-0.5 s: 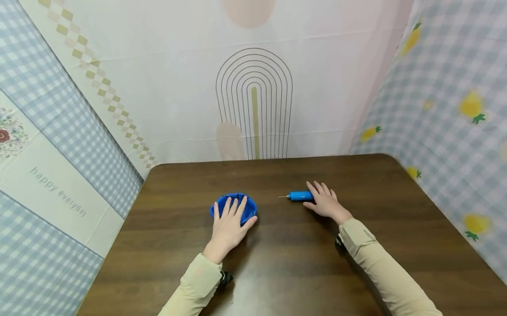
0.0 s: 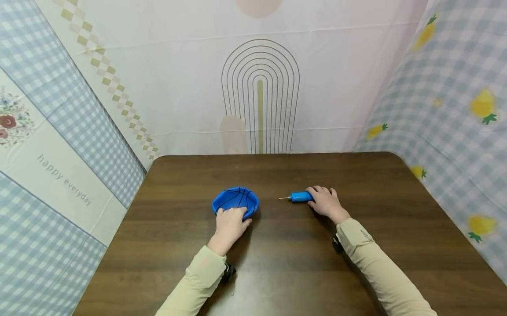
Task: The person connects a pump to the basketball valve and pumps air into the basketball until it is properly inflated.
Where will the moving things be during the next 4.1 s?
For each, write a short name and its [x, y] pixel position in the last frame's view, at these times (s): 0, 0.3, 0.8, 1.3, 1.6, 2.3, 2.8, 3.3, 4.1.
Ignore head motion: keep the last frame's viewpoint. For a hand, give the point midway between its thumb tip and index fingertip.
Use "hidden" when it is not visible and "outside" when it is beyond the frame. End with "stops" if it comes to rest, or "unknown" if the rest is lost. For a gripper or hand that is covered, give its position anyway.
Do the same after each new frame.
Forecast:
blue hand pump with black plunger: [309, 197] [308, 200] [293, 202] [289, 206] [285, 201] [278, 207] [278, 211] [274, 214] [280, 218]
left hand: [253, 215] [254, 213] [258, 212] [259, 216] [259, 217] [260, 218] [260, 218] [261, 215] [278, 220]
right hand: [309, 195] [309, 199] [294, 202] [290, 204] [286, 200] [278, 206] [278, 215] [274, 219] [273, 214]

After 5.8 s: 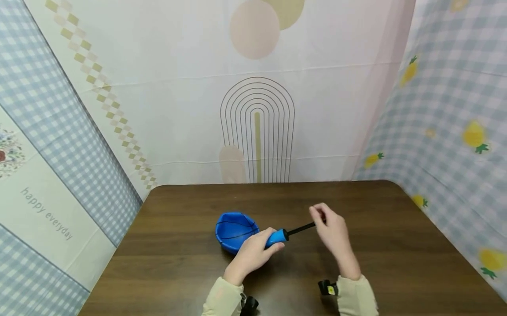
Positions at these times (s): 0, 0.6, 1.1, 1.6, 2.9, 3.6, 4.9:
blue hand pump with black plunger: [273, 239] [276, 237] [268, 234] [272, 235] [272, 232] [265, 228] [264, 226]
left hand: [284, 241] [284, 237] [277, 234] [280, 235] [278, 231] [274, 227] [271, 226]
right hand: [312, 210] [291, 224] [299, 209] [284, 221] [313, 208] [278, 214] [291, 217]

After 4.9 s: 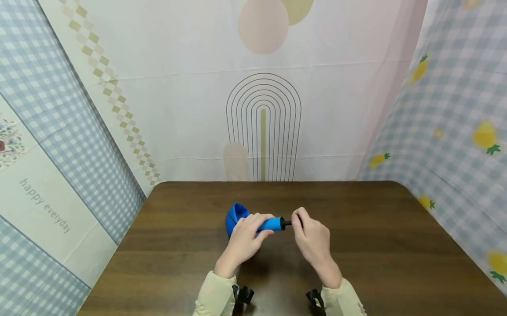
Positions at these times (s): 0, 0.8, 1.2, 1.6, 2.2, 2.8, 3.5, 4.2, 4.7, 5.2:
blue deflated basketball: [241, 223] [235, 226] [233, 225] [232, 225] [231, 227] [235, 229] [230, 225] [233, 227] stops
blue hand pump with black plunger: [269, 224] [269, 228] [264, 226] [262, 223] [261, 223] [270, 228] [254, 219] [262, 223] [267, 226] [267, 225]
left hand: [276, 224] [277, 226] [272, 225] [270, 222] [271, 225] [280, 229] [264, 220] [271, 223] [276, 224] [276, 225]
right hand: [297, 216] [295, 226] [300, 226] [314, 220] [307, 221] [293, 226] [311, 219] [295, 223] [288, 222] [291, 229]

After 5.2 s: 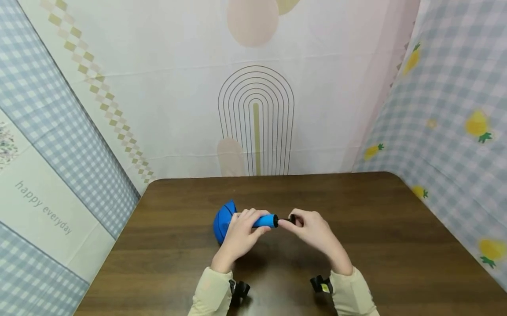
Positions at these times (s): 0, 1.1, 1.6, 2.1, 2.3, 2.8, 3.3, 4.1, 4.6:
blue hand pump with black plunger: [262, 220] [257, 222] [248, 212] [263, 215] [262, 214] [255, 212] [261, 213] [265, 216] [251, 211]
left hand: [271, 220] [268, 221] [259, 212] [273, 214] [270, 213] [266, 211] [270, 213] [274, 215] [262, 210]
right hand: [286, 224] [285, 225] [308, 210] [287, 214] [292, 211] [306, 205] [283, 207] [285, 213] [301, 202]

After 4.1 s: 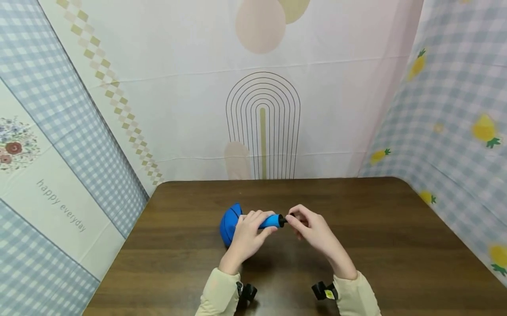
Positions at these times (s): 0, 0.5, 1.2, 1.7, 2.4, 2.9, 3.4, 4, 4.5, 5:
blue hand pump with black plunger: [269, 221] [255, 216] [256, 217] [263, 220] [249, 216] [264, 219] [250, 215] [267, 222] [250, 218] [270, 224]
left hand: [277, 221] [266, 215] [267, 217] [273, 220] [259, 215] [274, 219] [261, 215] [277, 222] [261, 217] [280, 224]
right hand: [288, 219] [305, 209] [297, 212] [284, 219] [298, 213] [281, 220] [294, 217] [283, 223] [298, 221] [287, 225]

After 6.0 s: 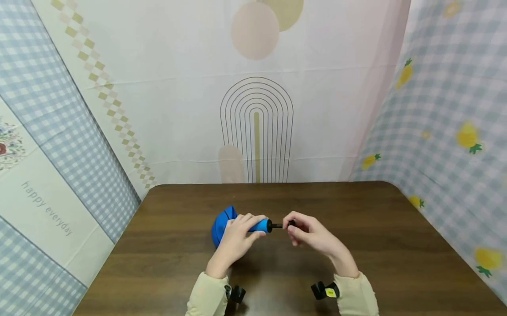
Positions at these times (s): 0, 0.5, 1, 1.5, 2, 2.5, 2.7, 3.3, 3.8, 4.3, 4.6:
blue hand pump with black plunger: [257, 226] [256, 226] [251, 221] [256, 225] [252, 224] [258, 225] [246, 221] [266, 227] [251, 223] stops
left hand: [266, 224] [264, 226] [263, 223] [266, 225] [263, 224] [266, 225] [259, 222] [276, 228] [263, 224] stops

